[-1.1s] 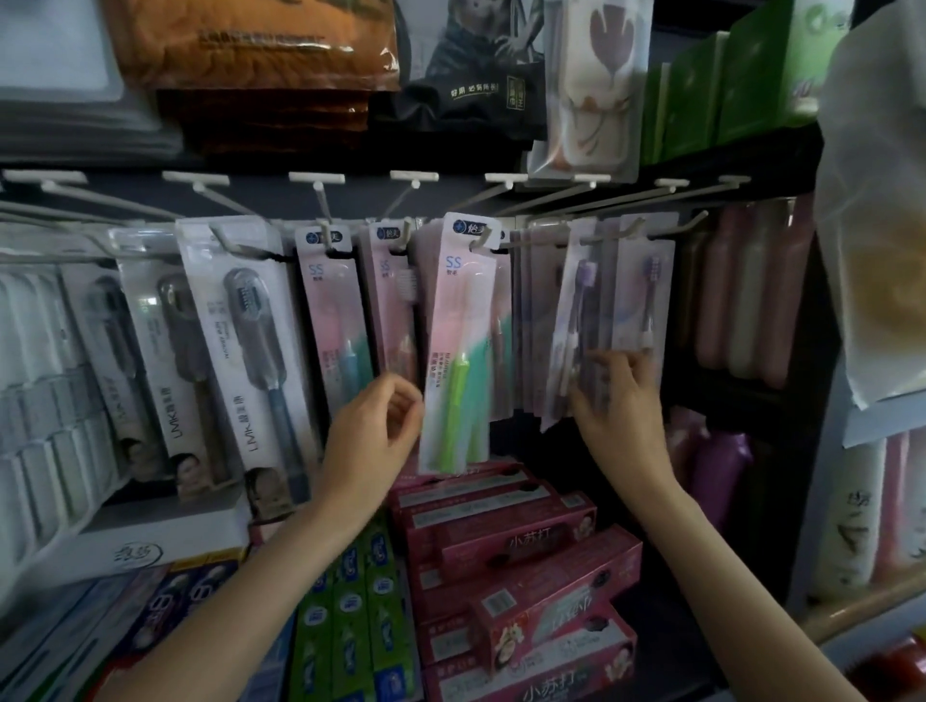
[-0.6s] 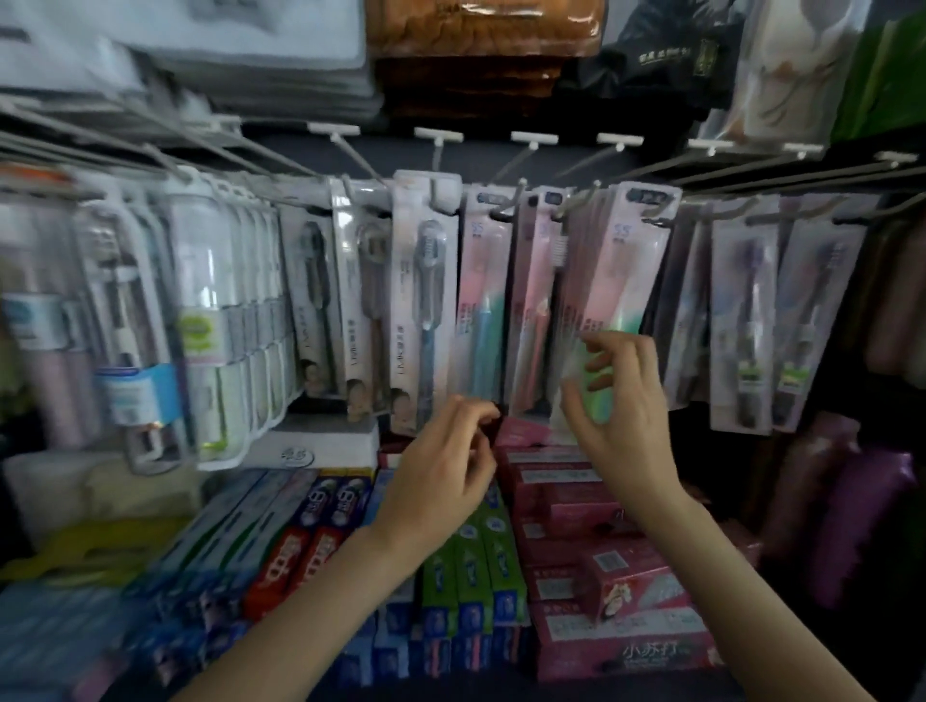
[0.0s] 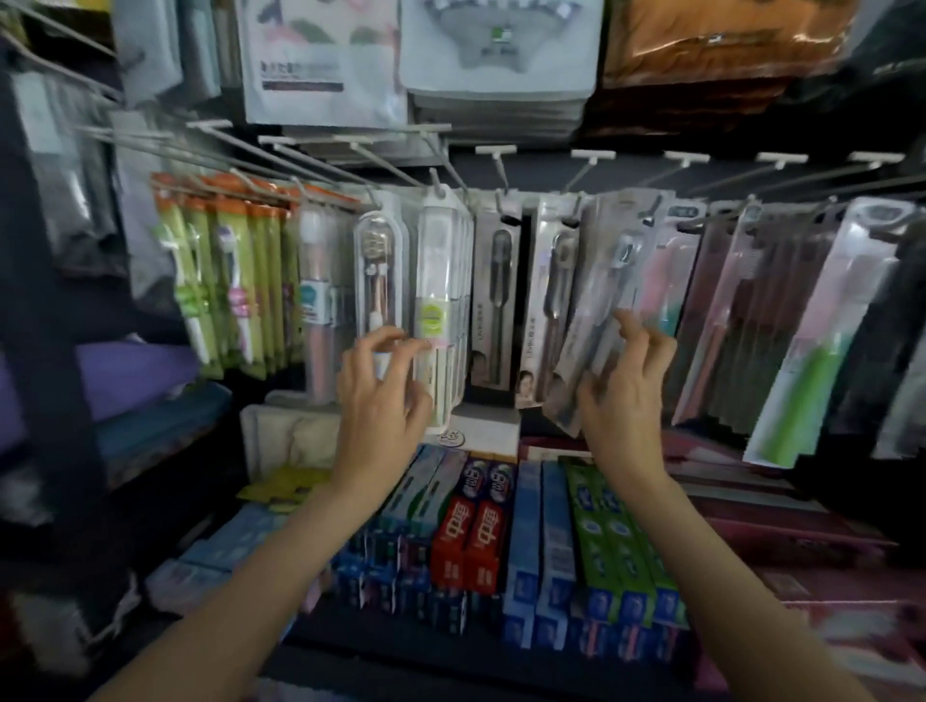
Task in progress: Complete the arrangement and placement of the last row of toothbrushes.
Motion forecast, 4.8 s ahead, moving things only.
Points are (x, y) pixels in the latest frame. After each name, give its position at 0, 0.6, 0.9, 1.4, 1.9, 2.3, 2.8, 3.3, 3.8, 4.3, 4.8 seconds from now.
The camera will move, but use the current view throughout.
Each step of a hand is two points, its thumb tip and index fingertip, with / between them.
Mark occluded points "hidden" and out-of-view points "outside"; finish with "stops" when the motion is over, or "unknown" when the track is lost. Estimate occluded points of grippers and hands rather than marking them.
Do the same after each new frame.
blue-grey toothbrush in white pack: (608, 307) (618, 290) (615, 312) hidden hidden hidden hidden hidden (589, 301) (638, 317) (618, 304)
green children's toothbrush in yellow-orange pack: (188, 282) (188, 282) (188, 282) (181, 269) (179, 268) (210, 281) (196, 274) (186, 281) stops
left hand: (413, 378)/(423, 343) (394, 369)/(369, 319) (318, 344)/(306, 314) (215, 347)/(205, 288) (202, 237)/(128, 213) (199, 217)/(169, 214) (209, 233)/(154, 206) (306, 296)/(293, 258) (456, 352)/(464, 298) (520, 362)/(535, 320) (589, 370)/(565, 338)
right hand: (596, 375)/(610, 313) (606, 381)/(610, 320) (496, 343)/(493, 295) (383, 347)/(373, 302) (365, 318)/(356, 275) (361, 303)/(353, 256) (369, 299)/(358, 256) (462, 328)/(476, 293) (571, 364)/(629, 323) (599, 370)/(674, 320) (751, 418)/(833, 369)

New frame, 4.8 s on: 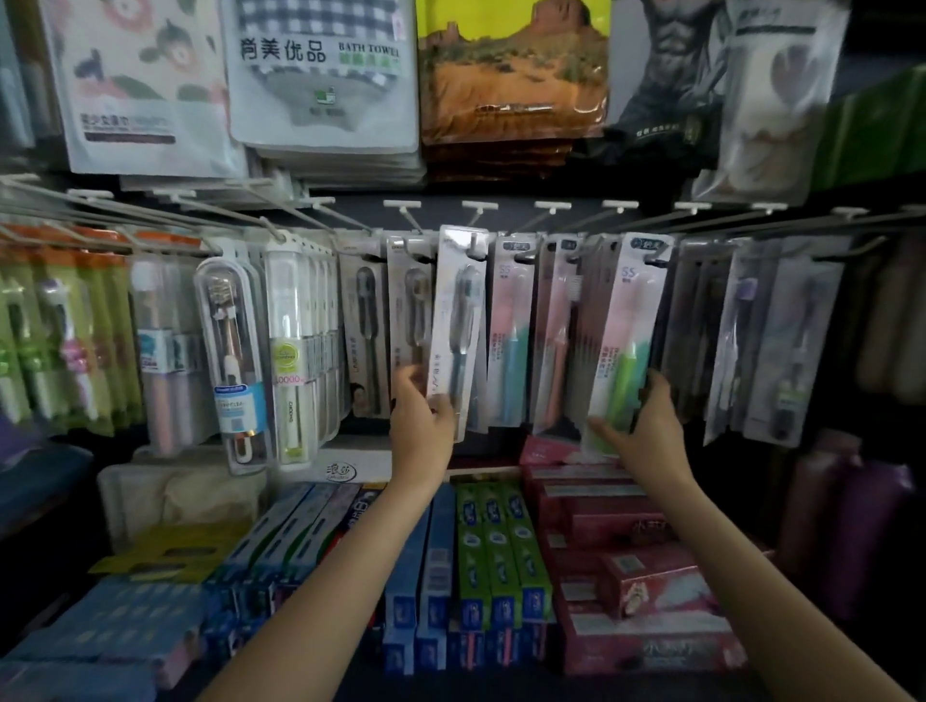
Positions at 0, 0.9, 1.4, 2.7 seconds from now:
blue-grey toothbrush in white pack: (459, 330) (421, 322) (419, 317) (465, 338)
left hand: (444, 392)/(423, 364) (368, 381)/(367, 371) (366, 374)/(364, 362) (435, 376)/(424, 347)
right hand: (586, 419)/(646, 371) (455, 395)/(481, 371) (418, 407)/(434, 386) (502, 338)/(529, 293)

